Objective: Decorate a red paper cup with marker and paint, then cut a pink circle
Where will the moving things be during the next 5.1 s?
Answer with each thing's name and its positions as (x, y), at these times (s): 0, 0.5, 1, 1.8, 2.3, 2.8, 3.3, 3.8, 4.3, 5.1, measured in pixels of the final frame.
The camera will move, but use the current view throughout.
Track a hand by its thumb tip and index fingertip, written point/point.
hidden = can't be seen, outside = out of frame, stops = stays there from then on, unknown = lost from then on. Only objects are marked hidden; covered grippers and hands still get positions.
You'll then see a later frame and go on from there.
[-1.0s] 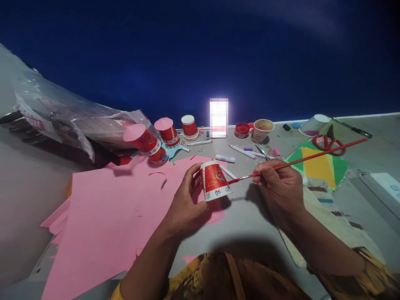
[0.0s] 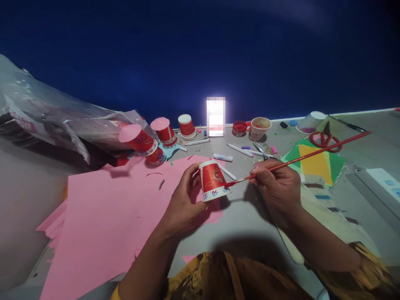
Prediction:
red paper cup with dragon print: (212, 180) (213, 180) (213, 180) (213, 180) (214, 180) (214, 181) (215, 180) (222, 182) (221, 183) (205, 174)
long red paintbrush: (298, 160) (297, 160) (295, 160) (298, 159) (298, 160) (296, 158) (319, 169) (258, 201) (246, 200) (300, 166)
left hand: (214, 200)/(205, 166) (215, 200)/(205, 166) (215, 200)/(204, 166) (216, 200)/(204, 167) (213, 202)/(205, 168) (214, 201)/(205, 167) (217, 204)/(204, 166) (224, 209)/(211, 166) (220, 208)/(213, 159) (210, 192)/(198, 155)
right hand: (255, 168)/(254, 174) (252, 169)/(253, 174) (252, 170)/(251, 175) (255, 167)/(255, 172) (253, 170)/(253, 175) (254, 168)/(253, 174) (268, 158)/(257, 161) (233, 215)/(228, 159) (225, 209)/(224, 162) (260, 165)/(248, 162)

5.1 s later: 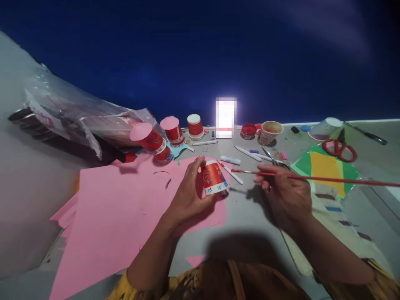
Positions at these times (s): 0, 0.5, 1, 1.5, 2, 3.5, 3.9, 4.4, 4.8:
long red paintbrush: (316, 178) (297, 190) (292, 170) (305, 199) (306, 206) (306, 203) (307, 204) (309, 204) (311, 175)
left hand: (217, 195)/(207, 158) (209, 194)/(206, 159) (212, 196)/(209, 160) (219, 194)/(207, 160) (219, 195)/(205, 159) (222, 196)/(207, 159) (223, 197)/(206, 159) (223, 198)/(206, 160) (219, 195)/(206, 160)
right hand: (271, 173)/(258, 168) (258, 188)/(251, 186) (261, 170)/(258, 175) (257, 191)/(254, 189) (255, 195)/(250, 194) (256, 193)/(252, 193) (254, 194)/(250, 194) (256, 192)/(252, 193) (265, 175)/(262, 177)

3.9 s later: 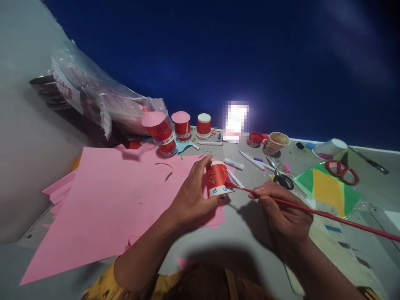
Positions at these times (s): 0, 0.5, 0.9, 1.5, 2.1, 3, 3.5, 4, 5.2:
red paper cup with dragon print: (218, 179) (220, 180) (218, 179) (217, 177) (213, 169) (212, 168) (212, 167) (210, 168) (208, 169)
long red paintbrush: (316, 212) (318, 212) (321, 185) (302, 169) (336, 173) (347, 128) (318, 127) (348, 111) (295, 177)
left hand: (224, 197)/(214, 156) (225, 198)/(213, 157) (221, 194)/(213, 156) (223, 190)/(212, 158) (217, 180)/(205, 153) (215, 180)/(205, 152) (215, 179)/(204, 152) (211, 182)/(205, 151) (209, 184)/(207, 152)
right hand: (259, 197)/(255, 196) (261, 196)/(258, 195) (271, 180)/(268, 182) (290, 161)/(283, 170) (316, 157)/(315, 162) (362, 109)/(342, 130) (298, 109)/(281, 126) (383, 89)/(332, 122) (251, 176)/(248, 179)

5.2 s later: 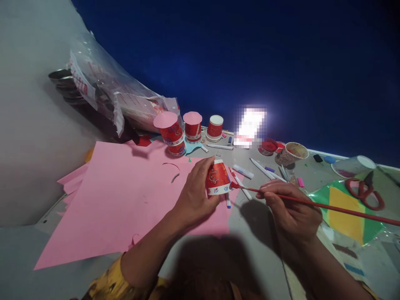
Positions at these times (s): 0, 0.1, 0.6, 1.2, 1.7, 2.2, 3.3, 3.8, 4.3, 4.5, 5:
long red paintbrush: (319, 205) (319, 207) (291, 177) (292, 179) (290, 180) (291, 179) (303, 182) (312, 184) (320, 192) (320, 197) (320, 205)
left hand: (217, 192)/(218, 160) (217, 192)/(219, 160) (227, 194)/(221, 162) (229, 196)/(221, 162) (229, 197)/(221, 163) (228, 197)/(221, 162) stops
right hand: (265, 193)/(261, 196) (263, 195)/(261, 199) (265, 173)/(263, 182) (262, 175)/(261, 184) (261, 175)/(260, 184) (262, 175)/(261, 184) (264, 178)/(263, 185) (264, 179)/(264, 185) (262, 184)/(261, 190) (260, 187)/(259, 193) (259, 191)/(258, 197)

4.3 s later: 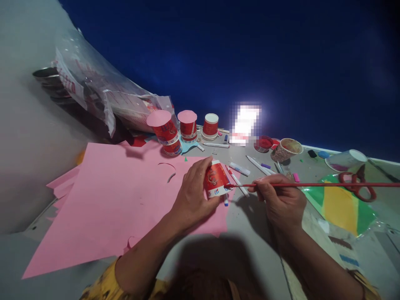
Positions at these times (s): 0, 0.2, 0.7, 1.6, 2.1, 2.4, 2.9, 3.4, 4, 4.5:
long red paintbrush: (314, 185) (313, 189) (314, 197) (319, 193) (319, 193) (320, 190) (319, 196) (328, 184) (333, 187) (325, 195)
left hand: (223, 193)/(215, 159) (222, 192)/(215, 159) (222, 193)/(216, 160) (223, 192)/(216, 160) (224, 193)/(216, 159) (221, 192)/(216, 160) (226, 195)/(218, 160) (222, 193)/(216, 160) (211, 196)/(215, 160) (216, 196)/(216, 161)
right hand: (257, 179)/(256, 185) (256, 182)/(255, 189) (254, 187)/(253, 193) (262, 184)/(261, 187) (260, 185)/(258, 191) (264, 183)/(264, 187) (257, 187)/(255, 193) (277, 177)/(275, 186) (281, 173)/(275, 178) (269, 185)/(264, 188)

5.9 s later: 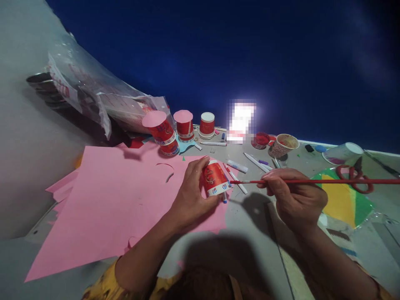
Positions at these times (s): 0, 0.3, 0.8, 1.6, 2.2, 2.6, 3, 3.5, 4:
red paper cup with dragon print: (215, 178) (215, 179) (216, 180) (218, 180) (219, 180) (222, 181) stops
long red paintbrush: (317, 182) (317, 182) (316, 182) (318, 177) (322, 163) (301, 159) (294, 160) stops
left hand: (220, 193)/(213, 159) (222, 193)/(214, 160) (225, 193)/(215, 160) (225, 196)/(216, 161) (225, 195)/(216, 160) (228, 198)/(219, 163) stops
right hand: (267, 176)/(263, 184) (265, 177)/(262, 185) (262, 179)/(260, 188) (263, 176)/(261, 185) (267, 166)/(267, 179) (267, 161)/(265, 173) (262, 163)/(261, 174) stops

